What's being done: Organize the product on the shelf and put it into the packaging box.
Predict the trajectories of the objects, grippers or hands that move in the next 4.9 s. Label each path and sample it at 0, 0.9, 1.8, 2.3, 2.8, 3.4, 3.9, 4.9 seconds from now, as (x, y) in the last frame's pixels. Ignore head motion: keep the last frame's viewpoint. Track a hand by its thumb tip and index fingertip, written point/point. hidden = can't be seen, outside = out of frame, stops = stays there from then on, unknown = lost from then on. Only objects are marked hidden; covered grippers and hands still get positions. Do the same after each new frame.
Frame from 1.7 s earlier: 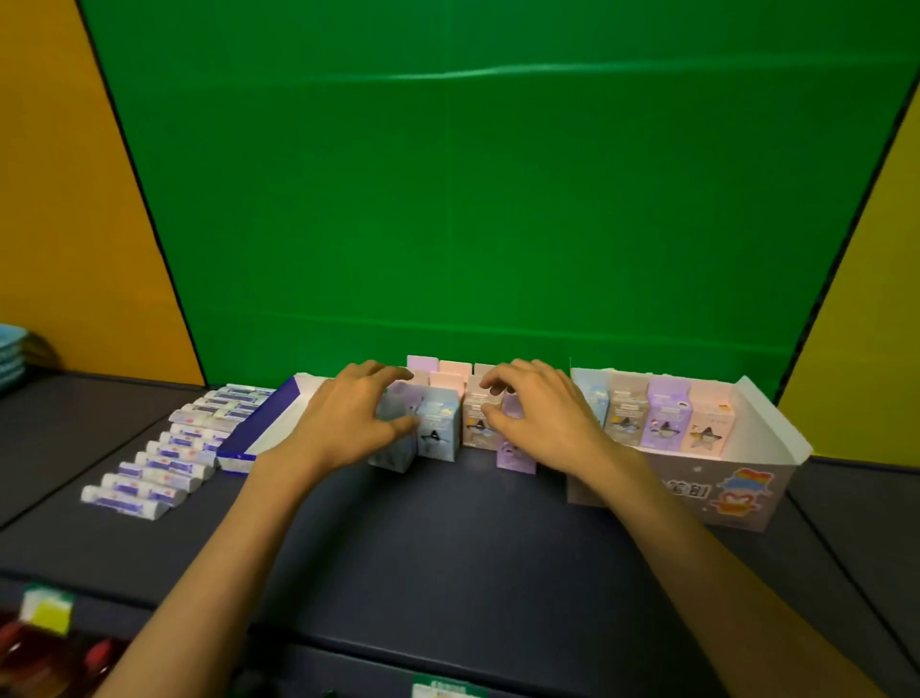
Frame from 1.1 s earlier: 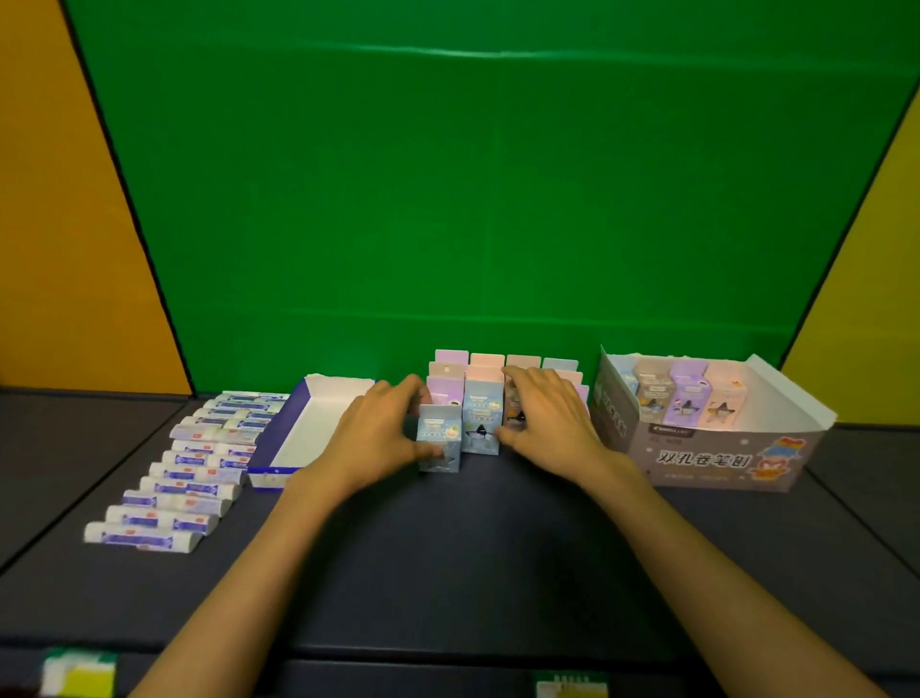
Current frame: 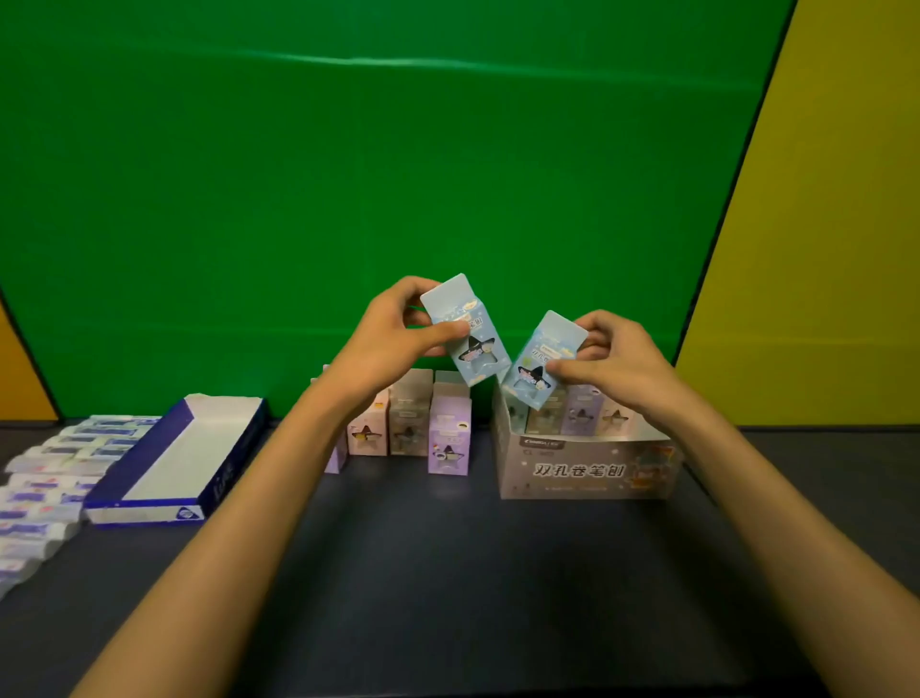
blue pencil sharpener box: (469, 332) (521, 409) (504, 387) stops
blue pencil sharpener box: (543, 361) (590, 373) (531, 408) (513, 412) (505, 412) hidden hidden (513, 416)
purple pencil sharpener box: (336, 453) (336, 453) (336, 453) (336, 453) (336, 453) (336, 453) (318, 437) (503, 324)
purple pencil sharpener box: (448, 436) (448, 436) (448, 436) (448, 436) (448, 436) (448, 436) (445, 438) (582, 387)
left hand: (461, 329)/(451, 303) (516, 406)/(519, 373) (463, 363)/(459, 339) (423, 384)/(424, 362) (404, 391)/(408, 374) (346, 433)/(336, 370) (324, 458)/(321, 394) (509, 329)/(491, 298)
right hand: (549, 368)/(566, 345) (593, 380)/(592, 354) (534, 421)/(533, 394) (514, 437)/(526, 396) (504, 437)/(518, 394) (447, 400)/(448, 367) (442, 454)/(450, 407) (586, 391)/(590, 364)

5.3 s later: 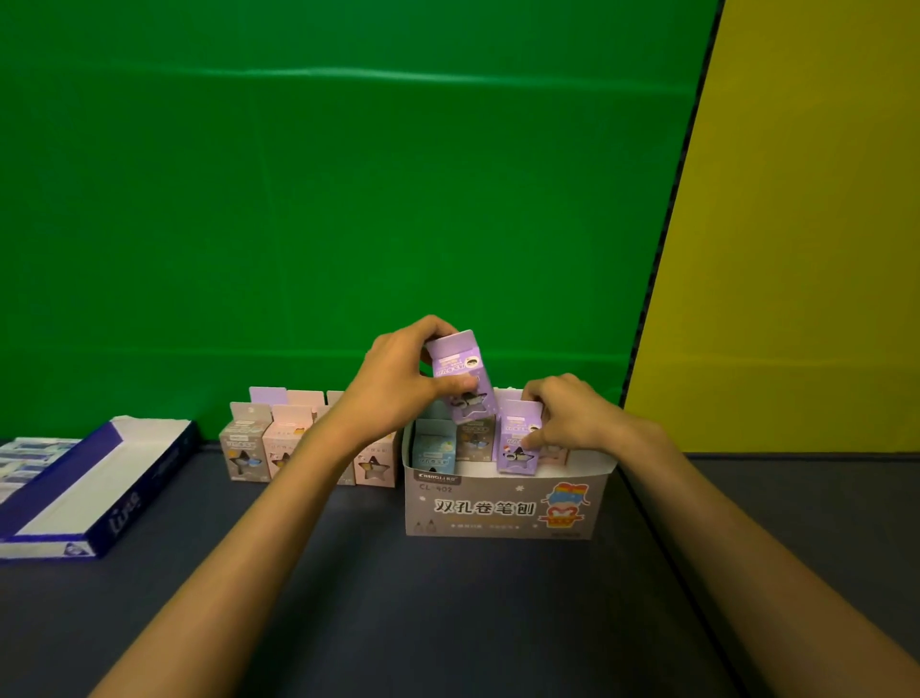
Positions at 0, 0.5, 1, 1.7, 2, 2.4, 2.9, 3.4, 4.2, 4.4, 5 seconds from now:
purple pencil sharpener box: (464, 377) (481, 389) (523, 442) (521, 449) stops
purple pencil sharpener box: (517, 438) (514, 444) (514, 435) (513, 423) stops
pink pencil sharpener box: (285, 442) (285, 442) (285, 442) (285, 442) (285, 442) (285, 442) (274, 451) (226, 407) (419, 364) (486, 365) (549, 398)
pink pencil sharpener box: (377, 461) (377, 461) (377, 461) (377, 461) (377, 461) (377, 461) (352, 451) (347, 457) (542, 369) (569, 378) (563, 440)
left hand: (476, 383)/(458, 351) (495, 393)/(477, 360) (537, 458)/(526, 421) (533, 463)/(523, 422) (483, 410)/(467, 380) (313, 424)/(306, 377) (280, 464)/(282, 411) (248, 420)/(238, 372) (429, 371)/(418, 323) (488, 373)/(477, 327) (548, 409)/(535, 365)
right hand: (519, 448)/(524, 417) (511, 448)/(520, 417) (530, 397)/(538, 395) (529, 396)/(534, 392) (493, 387)/(498, 381) (378, 394)/(387, 377) (367, 449)/(378, 403) (350, 463)/(364, 420) (551, 379)/(551, 335) (573, 383)/(571, 337) (562, 425)/(554, 390)

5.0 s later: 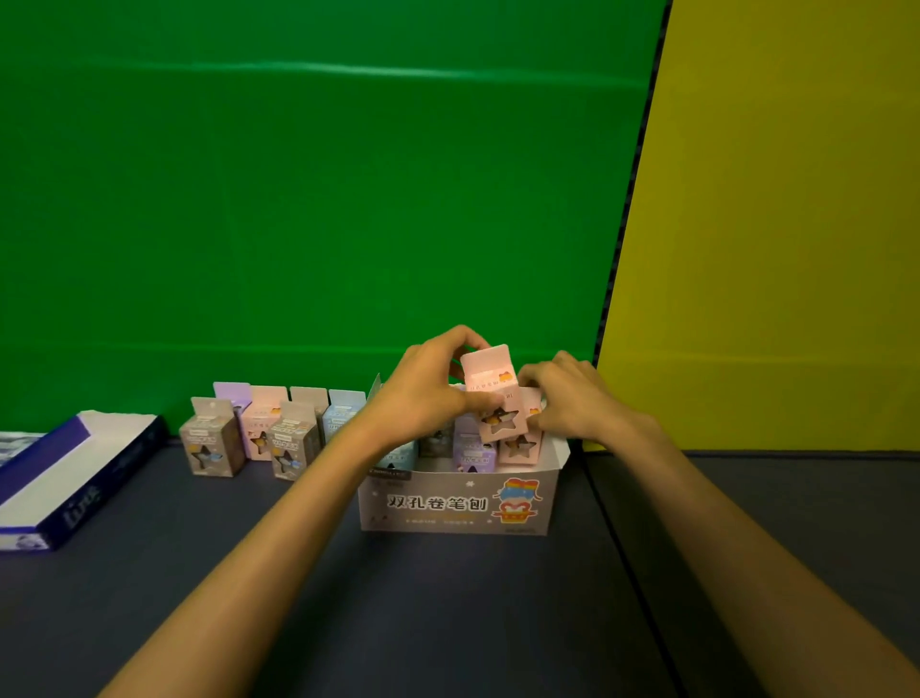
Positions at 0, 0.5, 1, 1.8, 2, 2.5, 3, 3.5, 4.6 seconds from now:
pink pencil sharpener box: (496, 394) (520, 421) (522, 444) stops
pink pencil sharpener box: (523, 436) (525, 424) (526, 412) stops
brown pencil sharpener box: (211, 439) (211, 439) (211, 439) (211, 439) (210, 439) (207, 441) (183, 451) (230, 343) (406, 384)
brown pencil sharpener box: (293, 442) (293, 442) (293, 442) (293, 442) (293, 442) (287, 445) (276, 450) (386, 353) (452, 377)
left hand: (498, 405)/(487, 361) (527, 430)/(521, 386) (523, 459)/(517, 407) (355, 406)/(345, 366) (246, 422)/(246, 383) (194, 461)/(205, 385) (188, 452)/(178, 422) (229, 354)/(216, 313) (406, 389)/(399, 352)
right hand: (522, 421)/(516, 387) (528, 396)/(525, 393) (534, 377)/(529, 372) (422, 395)/(419, 378) (346, 402)/(347, 383) (270, 443)/(290, 392) (256, 455)/(269, 416) (374, 359)/(392, 319) (446, 387)/(438, 348)

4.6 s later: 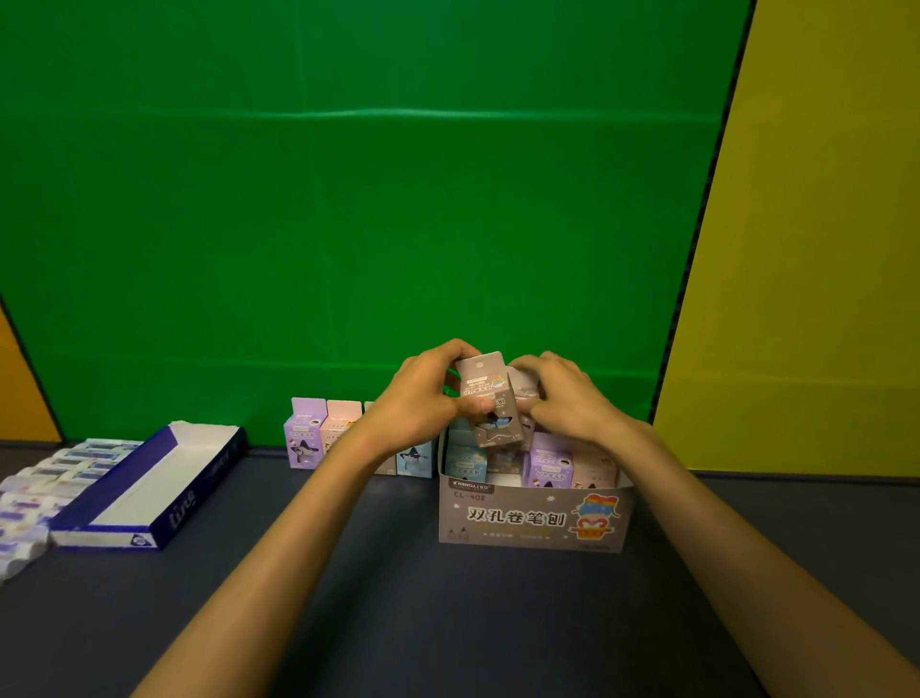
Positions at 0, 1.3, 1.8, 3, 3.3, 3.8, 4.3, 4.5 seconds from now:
brown pencil sharpener box: (490, 400) (505, 434) (512, 459) (506, 448) stops
brown pencil sharpener box: (522, 394) hidden hidden (507, 425) stops
purple pencil sharpener box: (305, 435) (305, 435) (305, 435) (306, 442) (275, 444) (274, 379) (388, 365) (416, 370)
brown pencil sharpener box: (382, 463) (382, 463) (382, 463) (369, 440) (368, 443) (371, 406) (499, 429) (513, 444)
left hand: (492, 404)/(483, 370) (503, 439)/(500, 404) (508, 468)/(513, 418) (304, 444)/(308, 412) (282, 451)/(276, 421) (294, 377)/(275, 341) (390, 354)/(381, 323) (418, 359)/(409, 329)
right hand: (518, 404)/(509, 366) (522, 430)/(515, 412) (522, 420)/(522, 407) (380, 437)/(384, 398) (364, 448)/(369, 411) (361, 418)/(372, 365) (506, 420)/(497, 386) (512, 445)/(507, 412)

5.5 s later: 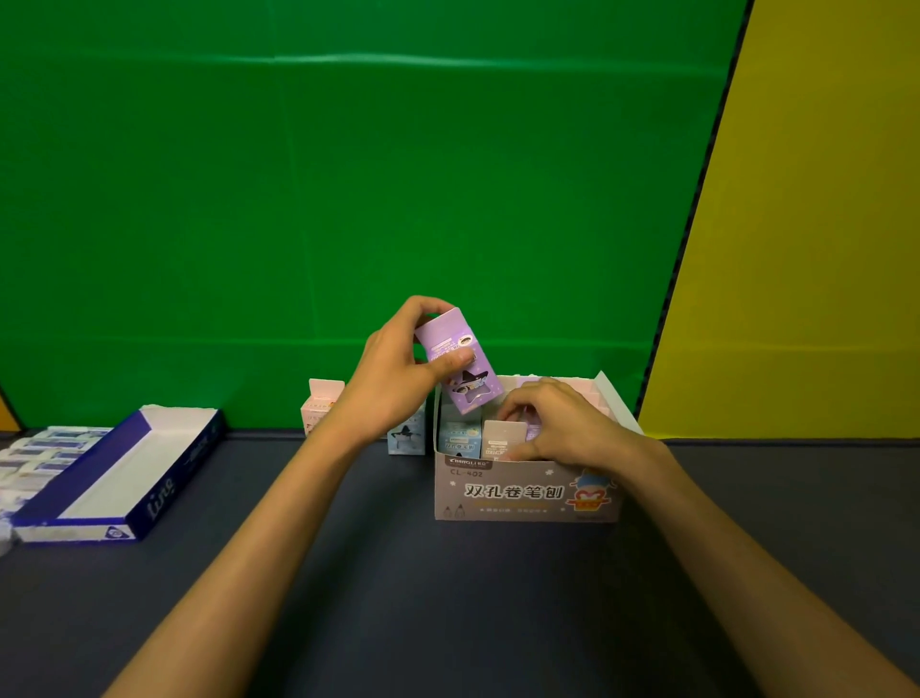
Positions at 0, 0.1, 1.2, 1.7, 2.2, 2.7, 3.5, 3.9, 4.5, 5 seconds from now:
purple pencil sharpener box: (460, 361) (476, 362) (555, 441) stops
pink pencil sharpener box: (321, 407) (321, 407) (321, 407) (321, 407) (321, 407) (308, 426) (347, 345) (389, 337) (404, 346) (422, 356)
blue pencil sharpener box: (407, 433) (407, 433) (407, 433) (407, 433) (407, 433) (401, 422) (447, 351) (489, 401) (469, 425) (459, 436)
left hand: (466, 354)/(454, 319) (483, 354)/(470, 318) (564, 448)/(558, 418) (485, 386)/(476, 365) (317, 429)/(314, 372) (310, 438)/(304, 400) (349, 348)/(330, 315) (395, 340)/(372, 307) (412, 352)/(385, 317) (428, 363)/(404, 321)
right hand: (500, 455)/(495, 422) (506, 431)/(503, 404) (570, 380)/(563, 380) (518, 376)/(516, 376) (389, 378)/(394, 351) (395, 427)/(402, 393) (454, 347)/(462, 321) (503, 389)/(497, 370) (463, 438)/(461, 401) (457, 455)/(454, 418)

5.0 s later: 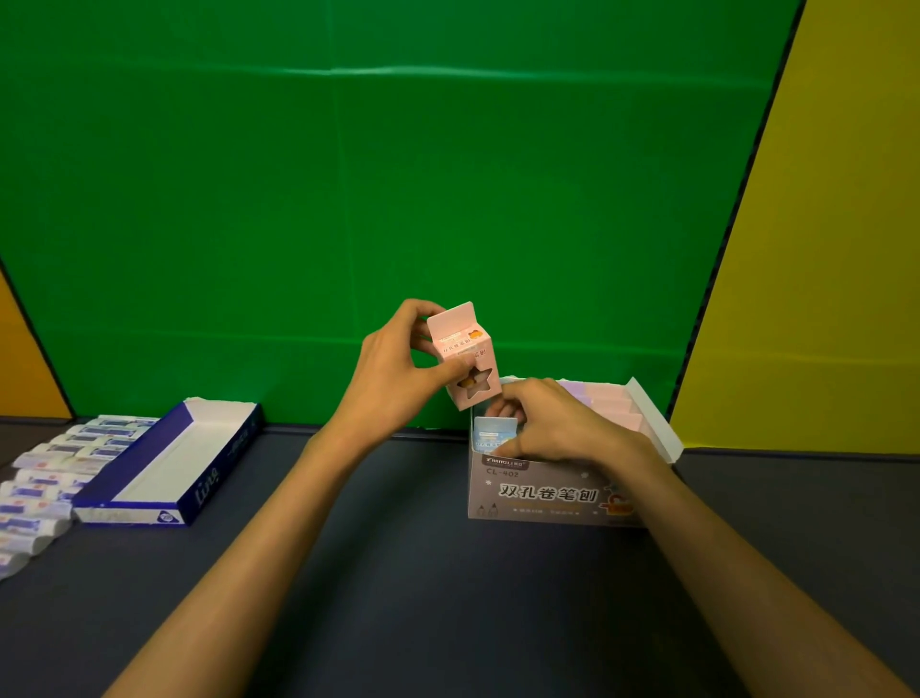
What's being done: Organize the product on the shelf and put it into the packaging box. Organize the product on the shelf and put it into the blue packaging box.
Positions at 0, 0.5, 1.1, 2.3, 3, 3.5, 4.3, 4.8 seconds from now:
pink pencil sharpener box: (466, 357) (493, 354) (632, 412) (632, 447) (632, 446) (632, 446) hidden hidden
left hand: (471, 364)/(449, 322) (496, 363)/(478, 325) (632, 418)/(612, 380) (621, 456)/(623, 434) (597, 419)/(587, 385) (355, 424)/(334, 378) outside outside
right hand: (493, 455)/(489, 418) (517, 411)/(512, 393) (650, 369)/(644, 368) (639, 388)/(636, 385) (598, 386)/(590, 381) (419, 404)/(415, 386) outside (46, 465)/(62, 450)

